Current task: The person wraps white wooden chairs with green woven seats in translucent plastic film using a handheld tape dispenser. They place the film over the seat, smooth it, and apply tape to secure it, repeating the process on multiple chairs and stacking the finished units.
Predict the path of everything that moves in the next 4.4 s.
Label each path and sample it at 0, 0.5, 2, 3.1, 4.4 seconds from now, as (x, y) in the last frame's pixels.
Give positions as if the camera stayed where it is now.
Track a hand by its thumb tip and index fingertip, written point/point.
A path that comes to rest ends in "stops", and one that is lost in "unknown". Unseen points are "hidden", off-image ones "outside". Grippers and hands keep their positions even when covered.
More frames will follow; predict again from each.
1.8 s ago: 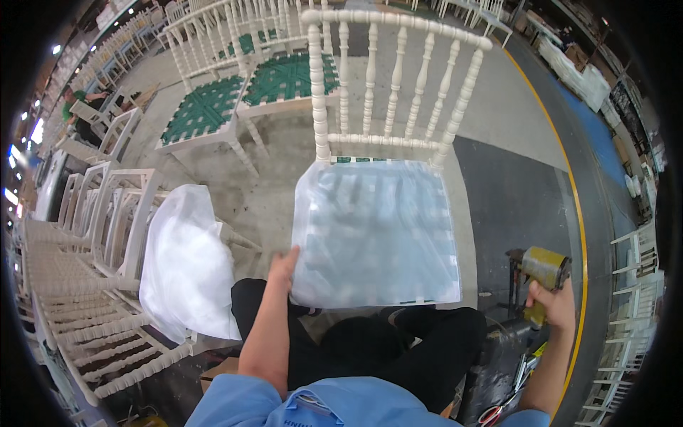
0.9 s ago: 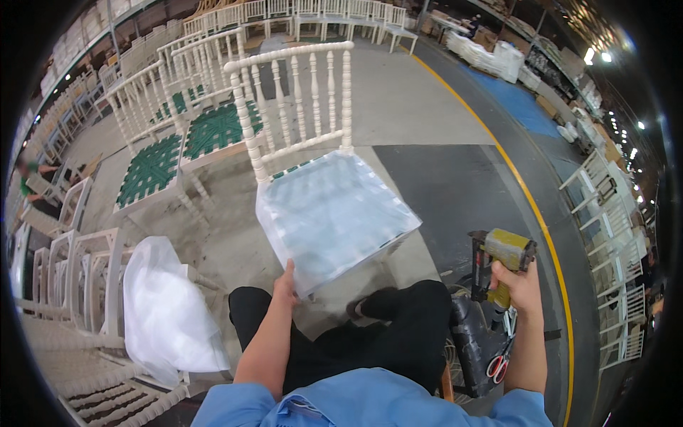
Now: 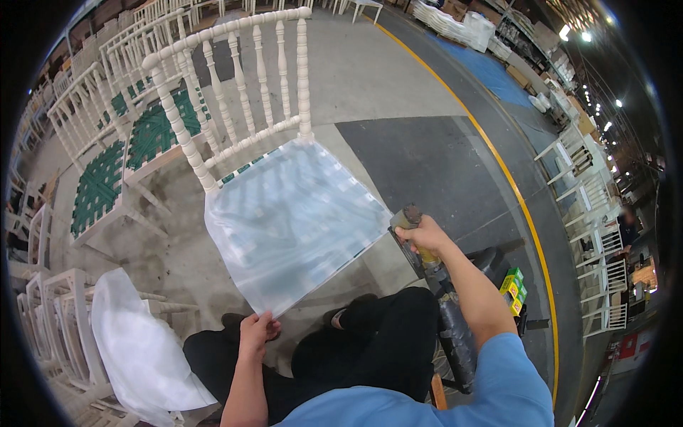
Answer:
yellow pneumatic staple gun: (413, 233) (400, 233) (346, 282) (319, 304) (477, 305)
left hand: (269, 310)/(273, 317) (267, 313)/(272, 319) (273, 313)/(278, 319) (274, 308)/(280, 316) (235, 238)/(240, 250)
right hand: (393, 229)/(399, 231) (382, 234)/(387, 237) (325, 282)/(333, 284) (297, 307)/(307, 306) (488, 277)/(495, 272)

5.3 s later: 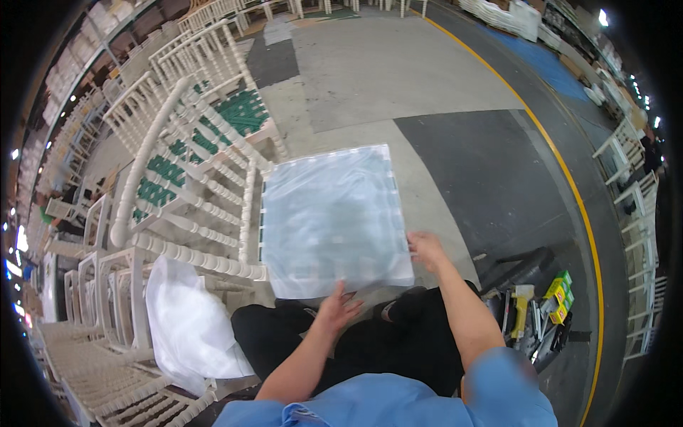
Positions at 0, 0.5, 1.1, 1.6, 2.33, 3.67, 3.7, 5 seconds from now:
translucent white seat cover sheet: (333, 222) (335, 222) (335, 224) (337, 224) (336, 204) (339, 219) (338, 218) (334, 218)
left hand: (341, 278)/(351, 283) (273, 265)/(272, 274) (272, 270)/(276, 270) (269, 273)/(267, 275) (267, 246)/(258, 239) (393, 274)/(394, 270) (394, 274)/(395, 270) (396, 289)/(400, 273)
right hand: (407, 232)/(403, 238) (404, 255)/(406, 259) (406, 261)/(409, 264) (408, 255)/(408, 259) (403, 244)/(408, 243) (408, 277)/(409, 267) (409, 275)/(409, 267) (467, 279)/(469, 272)

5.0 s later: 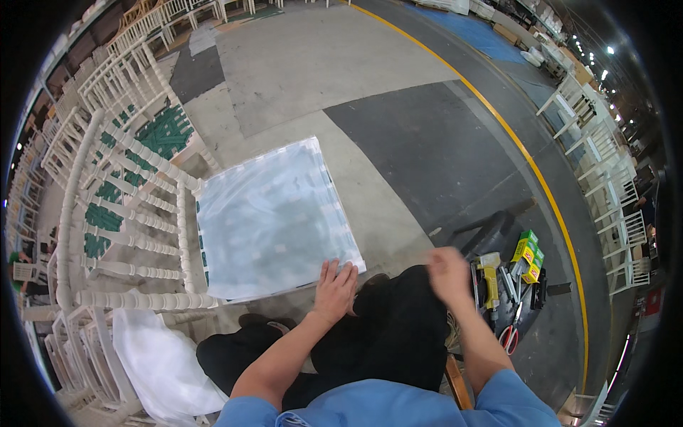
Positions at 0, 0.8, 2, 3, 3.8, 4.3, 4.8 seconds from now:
white wooden spindle-back chair: (203, 230) (203, 230) (203, 234) (260, 198) stops
translucent white seat cover sheet: (275, 222) (277, 221) (273, 225) (308, 238) (309, 236) (301, 241) (301, 240)
yellow pneumatic staple gun: (488, 278) (439, 241) (415, 165) (350, 260) (307, 301) (293, 300) (294, 302)
left hand: (356, 284)/(357, 267) (355, 292)/(362, 267) (242, 275)/(247, 281) (255, 271)/(256, 284) (293, 295)/(293, 300) (282, 295)/(283, 298) (283, 289)/(281, 296)
right hand: (431, 260)/(431, 252) (436, 255)/(431, 229) (405, 176)/(422, 131) (378, 264)/(345, 239) (330, 305)/(299, 290) (318, 304)/(288, 293) (319, 307)/(288, 296)

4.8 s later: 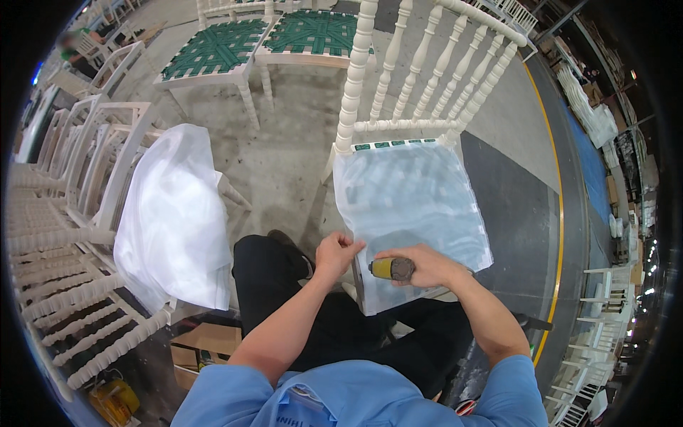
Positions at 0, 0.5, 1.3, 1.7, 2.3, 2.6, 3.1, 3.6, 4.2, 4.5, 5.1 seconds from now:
yellow pneumatic staple gun: (394, 269) (388, 268) (424, 282) (430, 288) (437, 287) (435, 279) (406, 242) (377, 220) (375, 228) (378, 231) (430, 262)
left hand: (361, 244)/(350, 248) (362, 256)/(352, 258) (356, 177)/(349, 181) (341, 173)/(338, 173) (361, 219)/(356, 223) (354, 211)/(347, 217) (353, 211)/(351, 214) (356, 214)/(352, 214) (356, 214)/(352, 215) (358, 209)/(353, 215) (349, 184)/(342, 196)
right hand: (394, 285)/(376, 256) (392, 284)/(372, 258) (420, 294)/(411, 263) (424, 301)/(420, 269) (429, 302)/(428, 269) (428, 296)/(425, 261) (403, 260)/(391, 228) (381, 236)/(361, 212) (379, 242)/(359, 218) (380, 247)/(363, 220) (423, 276)/(420, 242)

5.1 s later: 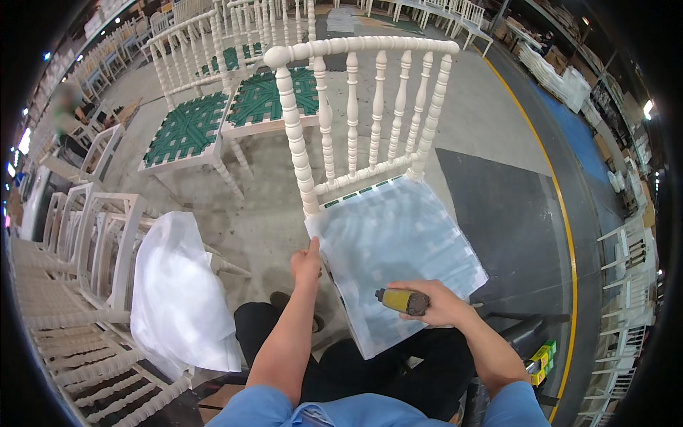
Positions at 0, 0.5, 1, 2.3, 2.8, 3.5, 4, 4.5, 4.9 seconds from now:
white wooden spindle-back chair: (368, 197) (353, 196) (360, 191) stops
translucent white seat cover sheet: (394, 260) (385, 257) (388, 258) (383, 262) (383, 263) (380, 260) (375, 257) stops
yellow pneumatic staple gun: (404, 301) (412, 310) (410, 309) (325, 243) (325, 247) (396, 248) (371, 242) stops
left hand: (318, 241)/(315, 254) (307, 225)/(310, 223) (323, 239)/(318, 244) (314, 230)/(311, 232) (317, 229)/(314, 233) (312, 226)/(312, 232) stops
right hand: (401, 316)/(389, 285) (405, 324)/(394, 293) (404, 324)/(394, 292) (344, 261)/(321, 242) (343, 263)/(324, 245) (405, 239)/(406, 231) (322, 222)/(307, 219) (322, 222)/(315, 218) (325, 230)/(313, 225)

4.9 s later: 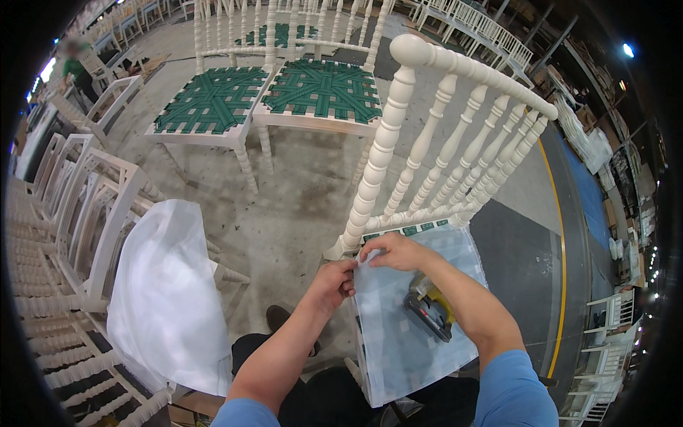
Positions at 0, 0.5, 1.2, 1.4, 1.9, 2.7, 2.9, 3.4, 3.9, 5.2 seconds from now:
white wooden spindle-back chair: (413, 230) (413, 230) (413, 230) (413, 230) (413, 230) (413, 230) (414, 232) (422, 238) (451, 261) (481, 206)
translucent white seat cover sheet: (416, 310) (417, 309) (422, 306) (425, 309) (418, 308) (414, 309) (416, 311) (423, 312) (438, 327) (472, 263)
yellow pneumatic staple gun: (430, 304) (430, 304) (430, 304) (430, 304) (435, 300) (367, 254) (369, 255) (598, 319) outside outside
left hand: (355, 261)/(354, 265) (356, 260)/(350, 256) (349, 264)/(345, 265) (352, 263)/(347, 264) (350, 261)/(342, 261) (352, 255)/(347, 259) (351, 255)/(347, 257) (355, 253)/(355, 256) (382, 307)/(383, 309) (420, 264)/(409, 258)
right hand: (371, 268)/(360, 258) (366, 263)/(363, 256) (359, 251)/(359, 246) (374, 245)/(374, 233) (432, 306)/(439, 287) (375, 273)/(363, 240) (375, 272)/(363, 242) (580, 303)/(583, 287) (527, 413)/(522, 408) (468, 308)/(459, 302)

